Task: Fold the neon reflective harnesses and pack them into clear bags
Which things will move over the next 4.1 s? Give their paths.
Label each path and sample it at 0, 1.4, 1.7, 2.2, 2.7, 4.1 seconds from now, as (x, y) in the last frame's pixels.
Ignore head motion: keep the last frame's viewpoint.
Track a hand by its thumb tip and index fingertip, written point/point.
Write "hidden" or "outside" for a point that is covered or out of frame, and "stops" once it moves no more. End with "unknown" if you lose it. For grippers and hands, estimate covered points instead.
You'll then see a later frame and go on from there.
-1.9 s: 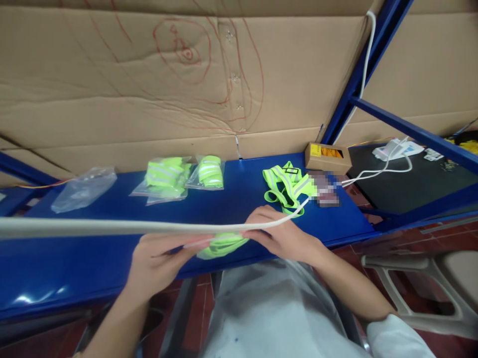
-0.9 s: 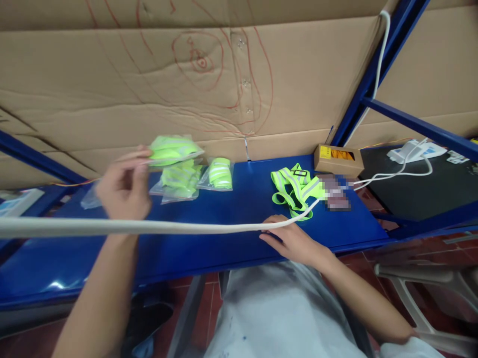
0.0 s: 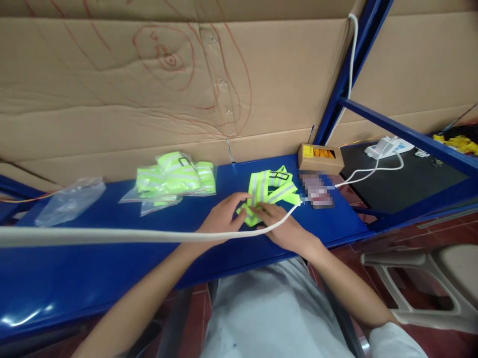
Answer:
neon reflective harness with black buckle: (269, 194) (257, 229) (240, 219) (247, 228) (247, 232) (247, 234)
left hand: (245, 208)/(251, 198) (249, 211)/(247, 192) (230, 198)/(229, 192) (241, 201)/(237, 196) (229, 190)/(232, 192) (219, 191)/(222, 187)
right hand: (260, 226)/(252, 212) (263, 187)/(269, 182) (246, 204)/(252, 198) (252, 185)/(255, 191) (244, 193)/(244, 181) (250, 198)/(247, 186)

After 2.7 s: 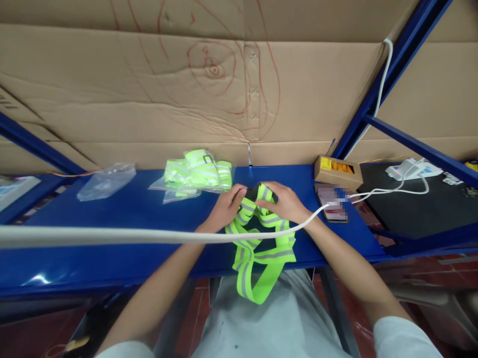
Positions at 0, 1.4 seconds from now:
left hand: (246, 191)/(248, 193) (237, 191)/(239, 187)

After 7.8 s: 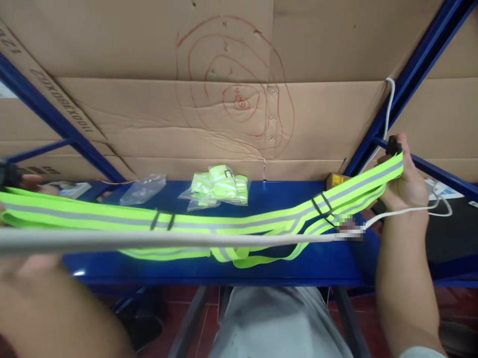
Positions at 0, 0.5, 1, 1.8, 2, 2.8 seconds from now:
neon reflective harness with black buckle: (228, 231) (238, 240) (262, 252) (270, 271) (269, 272) (271, 228)
right hand: (399, 153)/(400, 146) (355, 184)/(360, 156) (326, 183)/(317, 187) (300, 205)/(302, 211) (295, 210)/(296, 217) (292, 173)/(273, 161)

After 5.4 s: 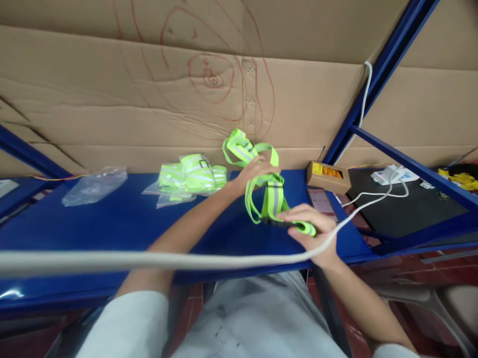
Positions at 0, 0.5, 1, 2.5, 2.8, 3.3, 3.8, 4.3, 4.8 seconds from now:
neon reflective harness with black buckle: (265, 187) (264, 220) (265, 228) (266, 219) (262, 214) (263, 211) (262, 207) (267, 222) (264, 215)
left hand: (274, 178)/(279, 173) (256, 201)/(268, 195) (276, 214)/(280, 208) (290, 247)/(292, 240) (286, 234)/(285, 228) (285, 231)/(285, 224) (285, 231)/(289, 227) (284, 223)/(285, 224) (282, 217)/(282, 220)
right hand: (286, 230)/(283, 223) (296, 273)/(283, 269) (285, 298)/(274, 290) (292, 293)/(282, 287) (284, 260)/(280, 263) (280, 273)/(274, 255) (268, 249)/(262, 237) (272, 281)/(270, 261) (266, 245)/(264, 233)

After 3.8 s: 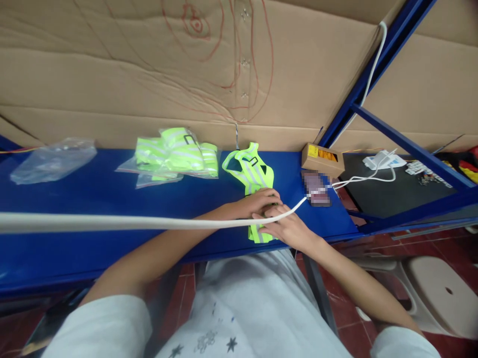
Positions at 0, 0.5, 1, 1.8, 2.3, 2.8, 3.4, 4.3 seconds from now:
neon reflective harness with black buckle: (255, 189) (260, 204) (257, 197) (256, 213) (255, 208) (255, 206) (249, 200) (253, 194)
left hand: (278, 213)/(282, 209) (277, 206)/(278, 207) (276, 200)/(275, 203) (268, 196)/(274, 195) (269, 195)/(273, 193) (267, 198)/(272, 193) (266, 186)/(268, 182) (261, 201)/(261, 181)
right hand: (261, 231)/(255, 219) (264, 260)/(262, 241) (259, 227)/(257, 215) (257, 234)/(255, 227) (256, 247)/(255, 222) (255, 212)/(255, 210) (254, 220)/(254, 196) (250, 190)/(255, 185)

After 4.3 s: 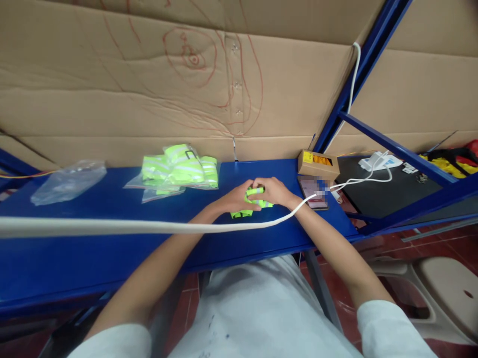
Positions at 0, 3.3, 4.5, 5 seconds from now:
neon reflective harness with black buckle: (252, 201) (224, 211) (217, 256) (240, 218)
empty clear plastic bag: (69, 183) (182, 228) hidden (178, 236)
left hand: (261, 207)/(260, 187) (195, 238)/(190, 244) unknown
right hand: (249, 197)/(254, 192) (226, 212)/(231, 198) (228, 263)/(229, 231) (237, 222)/(250, 210)

